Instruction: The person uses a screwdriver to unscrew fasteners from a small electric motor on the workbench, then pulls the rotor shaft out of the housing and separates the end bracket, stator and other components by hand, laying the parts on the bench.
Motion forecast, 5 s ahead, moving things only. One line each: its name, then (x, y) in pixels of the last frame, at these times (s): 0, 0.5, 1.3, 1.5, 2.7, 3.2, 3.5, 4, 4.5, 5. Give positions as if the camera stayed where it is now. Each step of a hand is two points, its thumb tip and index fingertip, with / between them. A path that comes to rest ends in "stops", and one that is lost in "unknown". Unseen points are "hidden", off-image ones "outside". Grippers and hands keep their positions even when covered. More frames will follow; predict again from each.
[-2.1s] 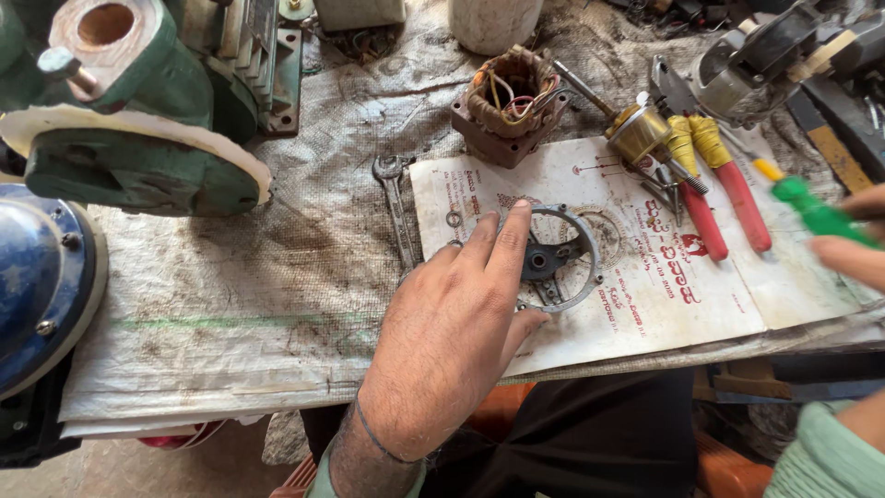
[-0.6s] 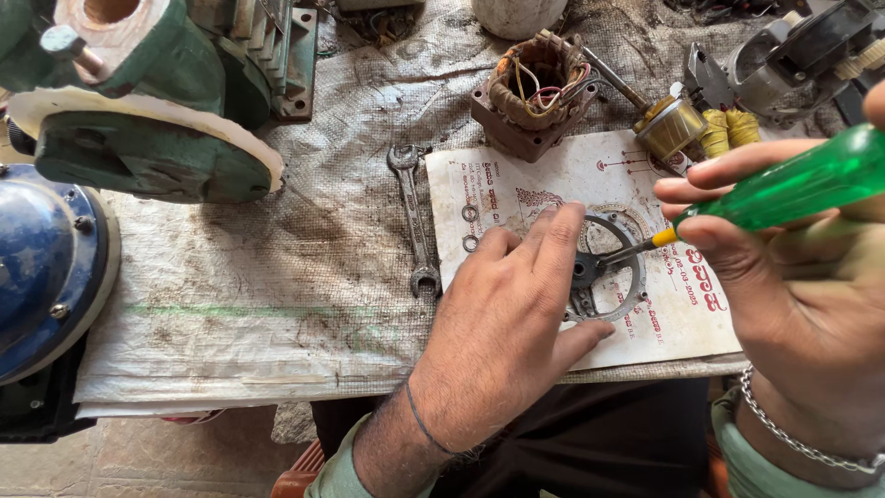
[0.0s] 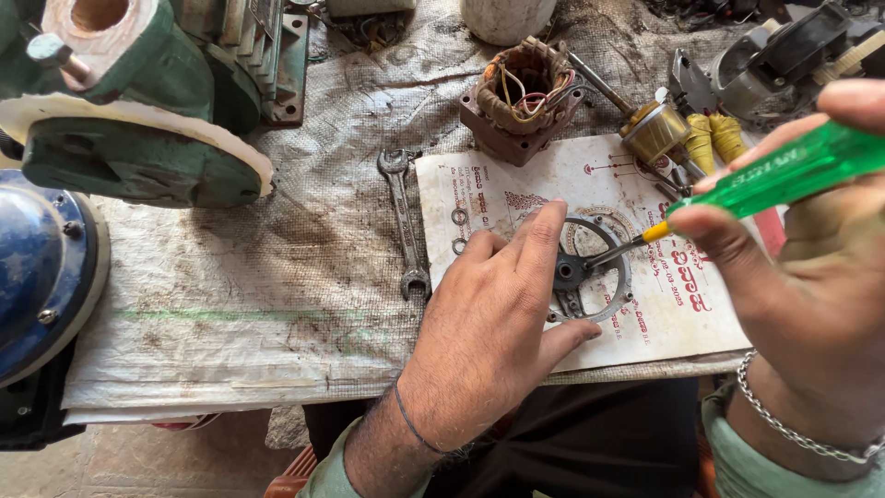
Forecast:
green-handled screwdriver: (726, 198) (719, 209) outside hidden hidden (833, 175) stops
grey end bracket with dark cross and rod: (578, 270) (577, 270) (569, 267) (573, 254) (512, 197) (500, 198) (520, 204) (603, 240) (639, 248) (621, 253)
brass-coloured rotor with shaft: (654, 133) (654, 133) (654, 133) (654, 133) (702, 125) (768, 280) (765, 275) (801, 261) (693, 252) (676, 265)
left hand: (589, 340)/(552, 200) (589, 342)/(552, 198) (588, 338)/(518, 201) (582, 317)/(529, 208) (438, 220)/(501, 202) (428, 222)/(491, 178) (468, 239)/(510, 181) (632, 327)/(579, 166) (683, 338)/(604, 173) (678, 340)/(604, 177)
right hand: (693, 216)/(817, 123) (687, 231)/(800, 110) (827, 169)/(882, 98) (842, 161)/(884, 91) (680, 145)/(726, 94) (727, 297)/(773, 218) (741, 328)/(801, 229) (784, 297)/(800, 201) (690, 296)/(694, 194) (657, 311)/(686, 215)

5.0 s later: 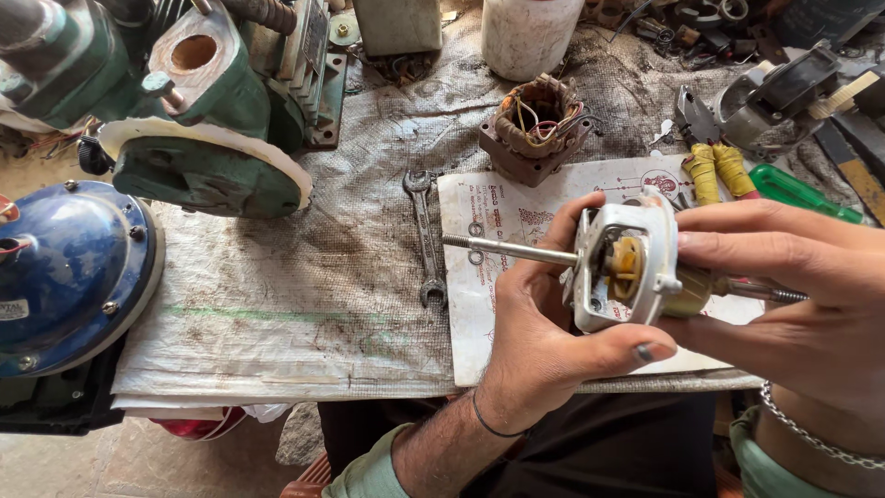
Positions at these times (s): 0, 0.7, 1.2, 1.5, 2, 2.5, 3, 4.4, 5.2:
grey end bracket with dark cross and rod: (622, 266) (568, 255) (566, 257) (569, 255) (591, 260) (594, 263) (585, 255) (587, 261) (605, 272)
brass-coloured rotor with shaft: (673, 277) (623, 248) (619, 250) (623, 252) (647, 267) (649, 275) (637, 265) (644, 269) (653, 275)
left hand: (672, 342)/(608, 199) (617, 319)/(546, 187) (623, 334)/(544, 187) (613, 323)/(553, 190) (628, 330)/(576, 196) (626, 327)/(580, 199) (610, 314)/(571, 198) (618, 317)/(568, 197) (646, 345)/(569, 195)
right hand: (659, 322)/(681, 232) (723, 282)/(721, 218) (759, 247)/(738, 231) (689, 302)/(716, 209) (647, 322)/(679, 209) (639, 325)/(674, 225) (625, 310)/(655, 221) (631, 313)/(657, 227) (644, 312)/(652, 227)

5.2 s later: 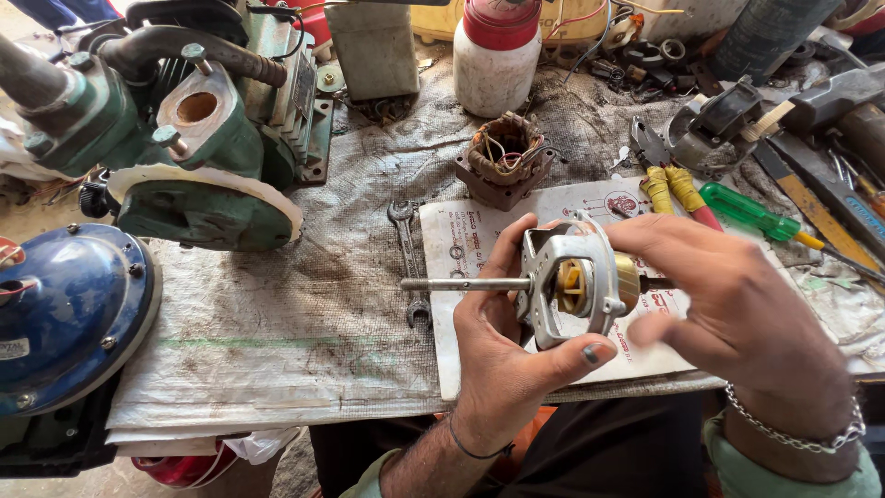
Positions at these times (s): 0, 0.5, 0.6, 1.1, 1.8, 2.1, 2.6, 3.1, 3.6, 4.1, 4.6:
grey end bracket with dark cross and rod: (570, 284) (575, 285) (571, 285) (577, 288) (588, 295) (560, 282) (563, 295) (585, 293) (558, 284) (587, 297) (546, 282)
brass-coloured rotor with shaft: (613, 284) (630, 287) (627, 286) (633, 291) (643, 296) (654, 284) (657, 286) (636, 292) (673, 281) (643, 300) (659, 279)
left hand: (607, 345)/(536, 217) (606, 353)/(540, 218) (611, 357)/(543, 219) (610, 353)/(549, 219) (622, 370)/(555, 224) (602, 358)/(536, 219) (608, 383)/(526, 224) (630, 374)/(553, 226) (596, 363)/(529, 216) (627, 380)/(564, 228) (591, 355)/(523, 212)
right hand: (610, 319)/(609, 242) (614, 326)/(629, 244) (614, 333)/(626, 249) (621, 335)/(632, 249) (631, 334)/(648, 253) (647, 335)/(650, 241) (655, 338)/(662, 245) (632, 340)/(634, 256) (678, 322)/(680, 234) (649, 343)/(647, 256) (665, 326)/(673, 240)

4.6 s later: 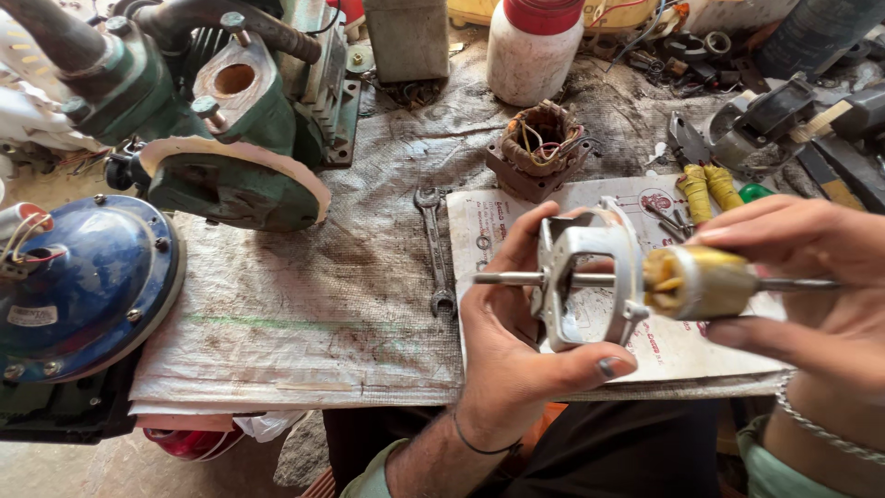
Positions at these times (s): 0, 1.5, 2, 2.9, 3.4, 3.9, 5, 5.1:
grey end bracket with dark cross and rod: (589, 279) (444, 224) (427, 208) (404, 212) stops
brass-coloured rotor with shaft: (702, 282) (799, 186) (806, 190) (592, 272) (527, 247) (540, 257) (574, 280) (580, 281)
round aluminium motor housing with black gearbox: (761, 126) (761, 126) (761, 126) (761, 126) (761, 126) (744, 156) (632, 261) (620, 269)
left hand: (639, 357)/(563, 206) (467, 249)/(421, 181) (414, 243)/(364, 182) (588, 281)/(604, 263) (530, 268)/(528, 242) (558, 286)/(536, 227) (611, 317)/(562, 242) (616, 315)/(570, 240)
right hand: (704, 331)/(723, 243) (778, 215)/(831, 174) (787, 225)/(839, 174) (604, 319)/(627, 245) (771, 155)/(778, 89) (796, 178)/(788, 135) (670, 270)/(633, 222) (665, 275)/(634, 225)

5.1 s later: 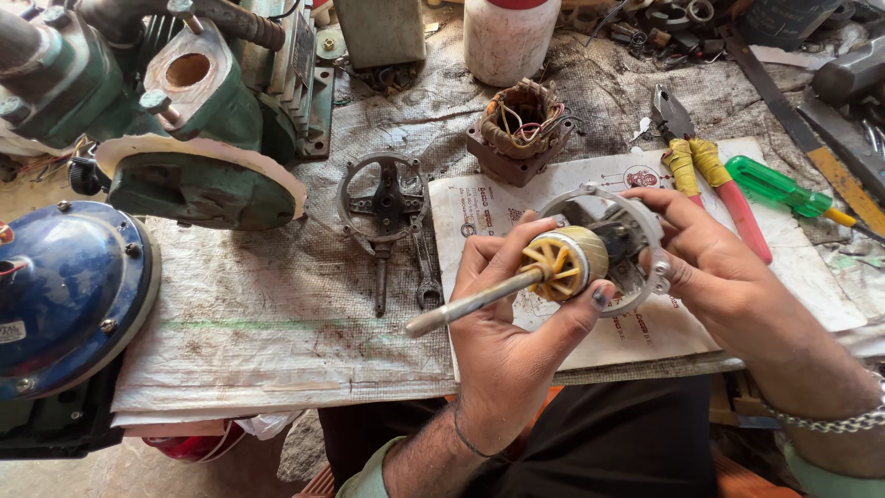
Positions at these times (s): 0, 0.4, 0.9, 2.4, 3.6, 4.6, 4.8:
brass-coloured rotor with shaft: (566, 263) (538, 245) (599, 233) (602, 269) (591, 264) stops
round aluminium motor housing with black gearbox: (606, 249) (566, 262) (583, 253) (581, 286) (567, 283) stops
left hand: (603, 296)/(554, 222) (577, 273)/(541, 212) (638, 322)/(532, 192) (610, 325)/(546, 210) (616, 317)/(533, 216) stops
right hand: (653, 252)/(620, 203) (613, 244)/(573, 260) (602, 258)/(609, 191) (734, 221)/(707, 201) (616, 305)/(641, 165) (596, 316)/(631, 180) (600, 316)/(621, 196)

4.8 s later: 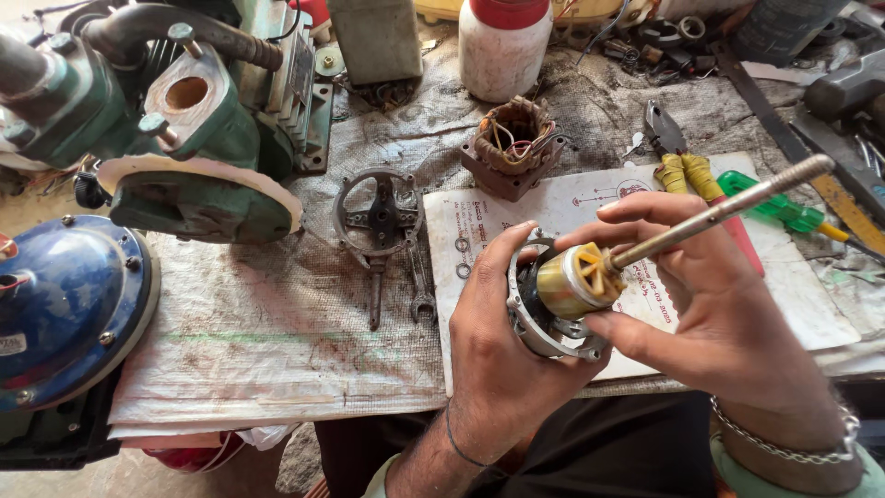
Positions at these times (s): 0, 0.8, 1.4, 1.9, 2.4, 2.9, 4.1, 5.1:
brass-coloured rotor with shaft: (578, 279) (576, 281) (578, 282) (577, 280) (593, 282) (590, 284) (588, 287) (799, 159)
round aluminium motor housing with black gearbox: (555, 297) (553, 299) (554, 300) (560, 296) (564, 300) (563, 301) (563, 305) (449, 275)
left hand: (605, 338)/(522, 226) (606, 340)/(524, 227) (604, 337)/(525, 226) (605, 334)/(524, 230) (600, 332)/(527, 235) (601, 332)/(527, 236) (604, 342)/(532, 237) (523, 314)/(406, 205)
right hand: (590, 332)/(609, 213) (586, 327)/(603, 201) (592, 336)/(592, 223) (667, 288)/(654, 217) (745, 250)/(711, 244) (748, 260)/(701, 249) (596, 347)/(609, 214) (756, 182)/(803, 106)

